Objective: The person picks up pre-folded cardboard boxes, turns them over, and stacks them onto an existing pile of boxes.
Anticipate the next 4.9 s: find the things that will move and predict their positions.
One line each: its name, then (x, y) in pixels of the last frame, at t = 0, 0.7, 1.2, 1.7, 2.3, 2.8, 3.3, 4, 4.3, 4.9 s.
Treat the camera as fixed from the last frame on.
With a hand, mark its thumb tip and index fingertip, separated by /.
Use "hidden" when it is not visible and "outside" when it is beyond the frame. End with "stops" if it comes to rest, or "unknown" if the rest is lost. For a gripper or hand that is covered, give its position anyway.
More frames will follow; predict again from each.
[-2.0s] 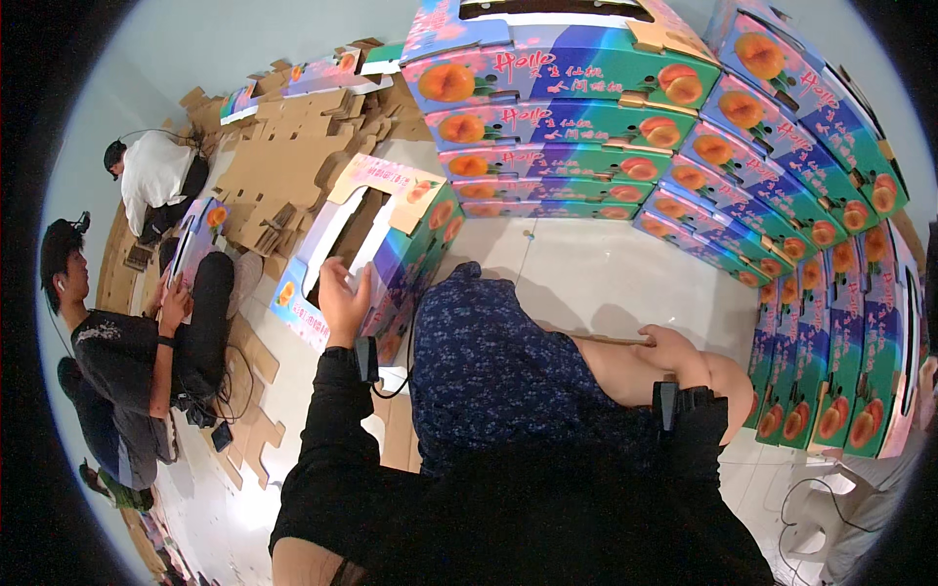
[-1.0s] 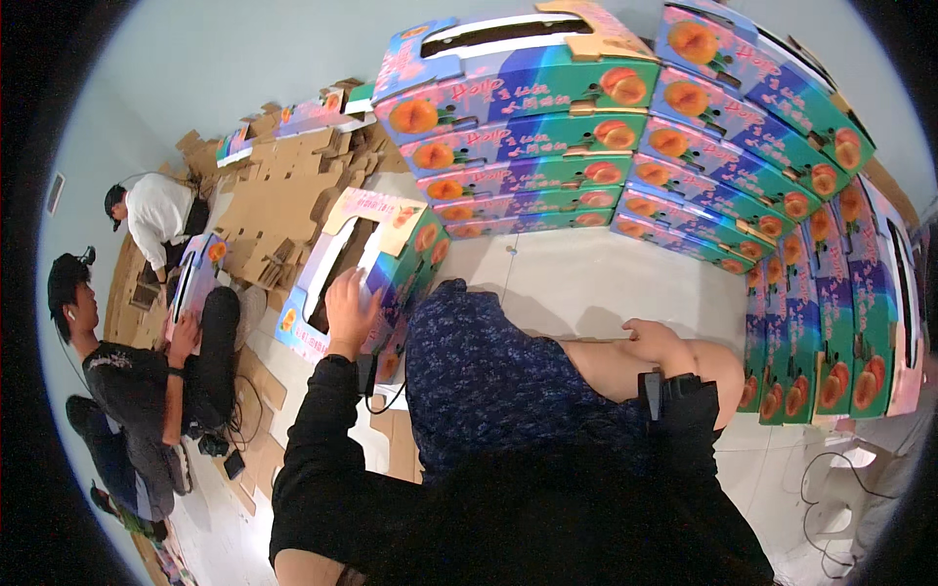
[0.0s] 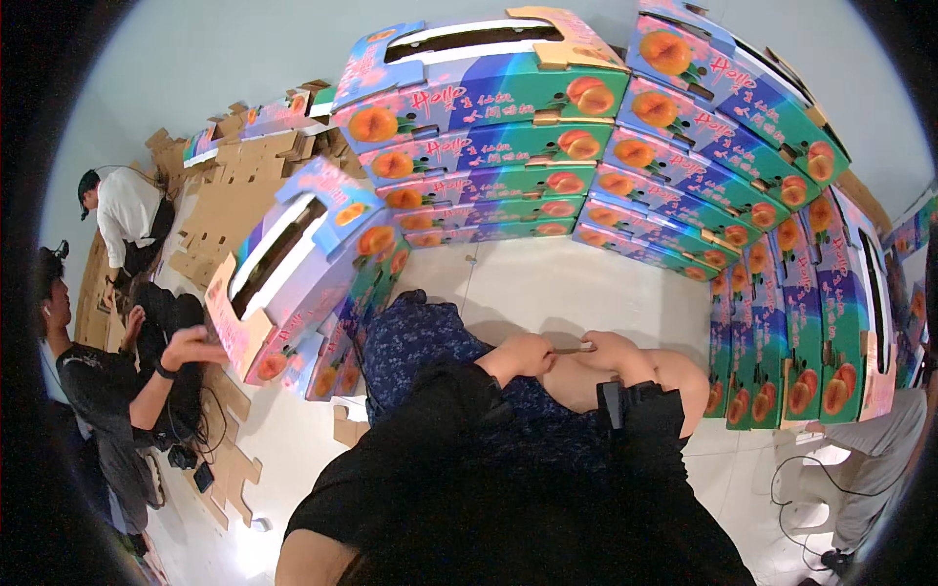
peach-print cardboard box: (300, 271) (310, 267) (314, 276) (316, 286) (395, 282) (399, 273) (465, 247) (635, 350) (770, 374) hidden
left hand: (554, 357)/(548, 356) (368, 261)/(332, 226) (337, 321)/(291, 276) (344, 403)/(288, 330) (354, 378)/(380, 389) (365, 365)/(384, 377) (370, 374)/(426, 388) (501, 388)/(552, 436) (468, 342)/(553, 448) (375, 246)/(373, 216)
right hand: (575, 357)/(584, 340) (577, 355)/(586, 338) (575, 355)/(583, 336) (576, 329)/(573, 321) (589, 434)/(617, 313) (602, 452)/(642, 318) (699, 310)/(665, 102) (780, 373)/(719, 225) (883, 447)/(889, 319) unknown

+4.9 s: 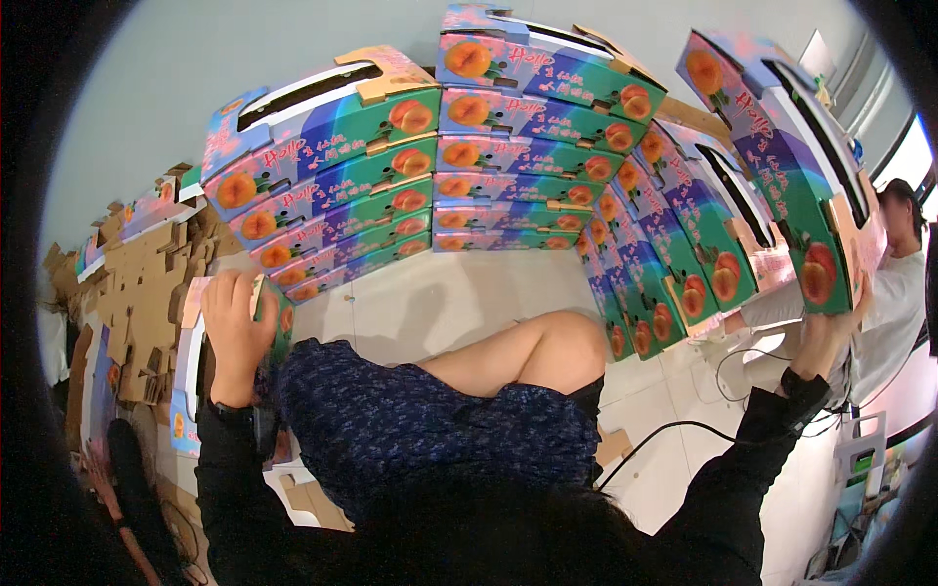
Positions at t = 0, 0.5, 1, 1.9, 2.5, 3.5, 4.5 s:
peach-print cardboard box: (791, 168) (750, 188) (742, 179) stops
peach-print cardboard box: (220, 359) (220, 359) (224, 358) (191, 366) (184, 277) (377, 310) (352, 311)
left hand: (259, 300)/(251, 272) (222, 384)/(192, 372) (235, 397)/(204, 386) (239, 388)/(204, 389) (259, 380)/(198, 348) (363, 398)/(365, 373) (374, 414)/(333, 352)
right hand: (838, 262)/(844, 242) (821, 244)/(800, 226) (834, 234)/(827, 218) (525, 319)/(534, 310) (506, 326)/(510, 321) (493, 386)/(484, 347) (514, 334)/(485, 317)

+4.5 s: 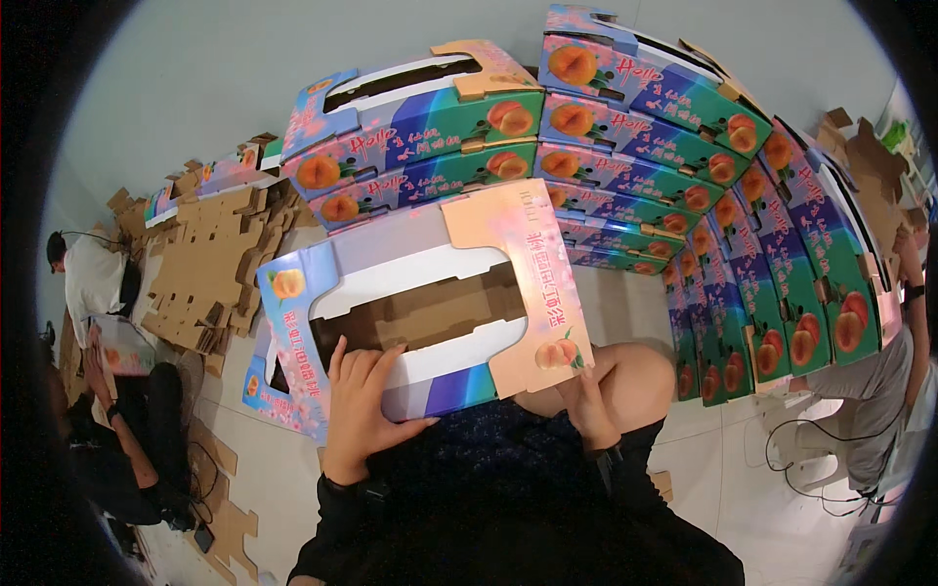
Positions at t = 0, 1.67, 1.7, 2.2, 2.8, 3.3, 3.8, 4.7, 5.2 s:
peach-print cardboard box: (428, 311) (345, 76) (355, 72) (365, 83) (393, 78) (411, 69) (394, 78) stops
peach-print cardboard box: (271, 374) (271, 374) (271, 374) (271, 374) (271, 374) (271, 374) (295, 348) (285, 346) (194, 334)
left hand: (430, 416)/(401, 350) (176, 191)/(205, 160) (189, 178)/(212, 157) (237, 161)/(235, 158) (238, 115)/(260, 117) (250, 106)/(270, 108) (287, 344)/(284, 348) (311, 371)/(276, 360) (261, 375)/(207, 385)
right hand: (589, 363)/(562, 337) (519, 77)/(551, 58) (505, 86)/(548, 60) (511, 346)/(499, 312) (483, 388)/(480, 372) (483, 393)/(482, 376) (496, 374)/(505, 360) (498, 376)/(515, 368) (498, 374)/(514, 364)

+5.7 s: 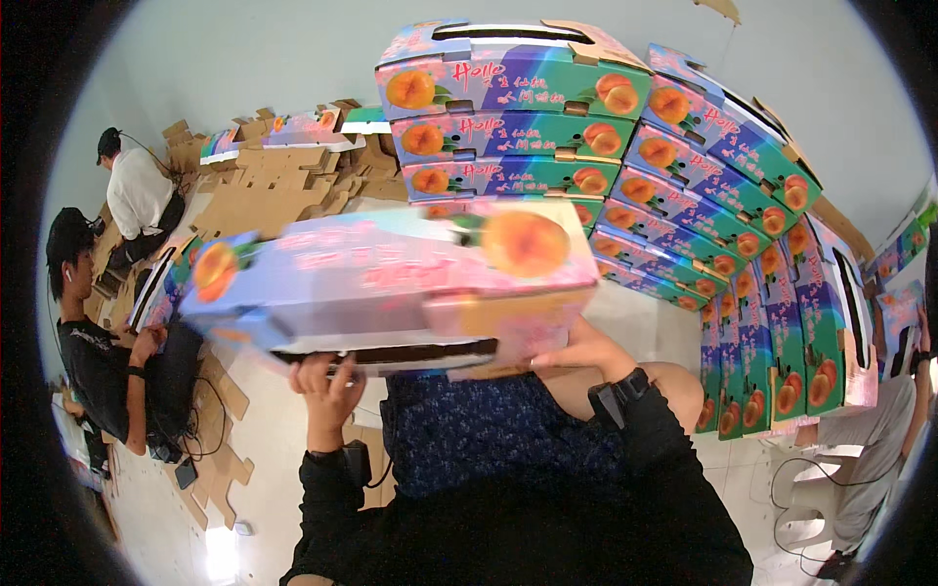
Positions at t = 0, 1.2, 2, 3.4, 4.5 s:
peach-print cardboard box: (396, 290) (864, 282) (877, 321) (858, 306) (857, 297)
left hand: (356, 367)/(352, 354) (516, 329)/(527, 322) (509, 334)/(513, 330) (516, 344)/(518, 341) (514, 352)/(517, 348)
right hand: (537, 363)/(534, 290) (838, 474)/(844, 441) (897, 401)/(891, 383) (885, 376)/(879, 363) (879, 363)/(888, 366)

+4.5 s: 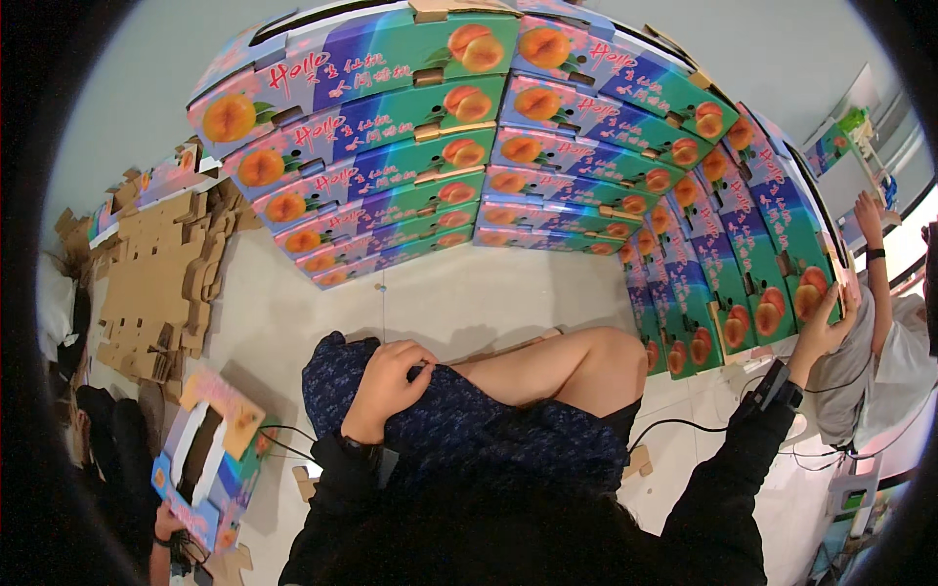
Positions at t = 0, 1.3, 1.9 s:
peach-print cardboard box: (208, 454) (236, 384) (205, 366)
left hand: (429, 366)/(431, 362) (276, 415)/(226, 388) (261, 400)/(214, 398)
right hand: (834, 286)/(843, 286) (659, 320)/(658, 309) (619, 318)/(620, 303)

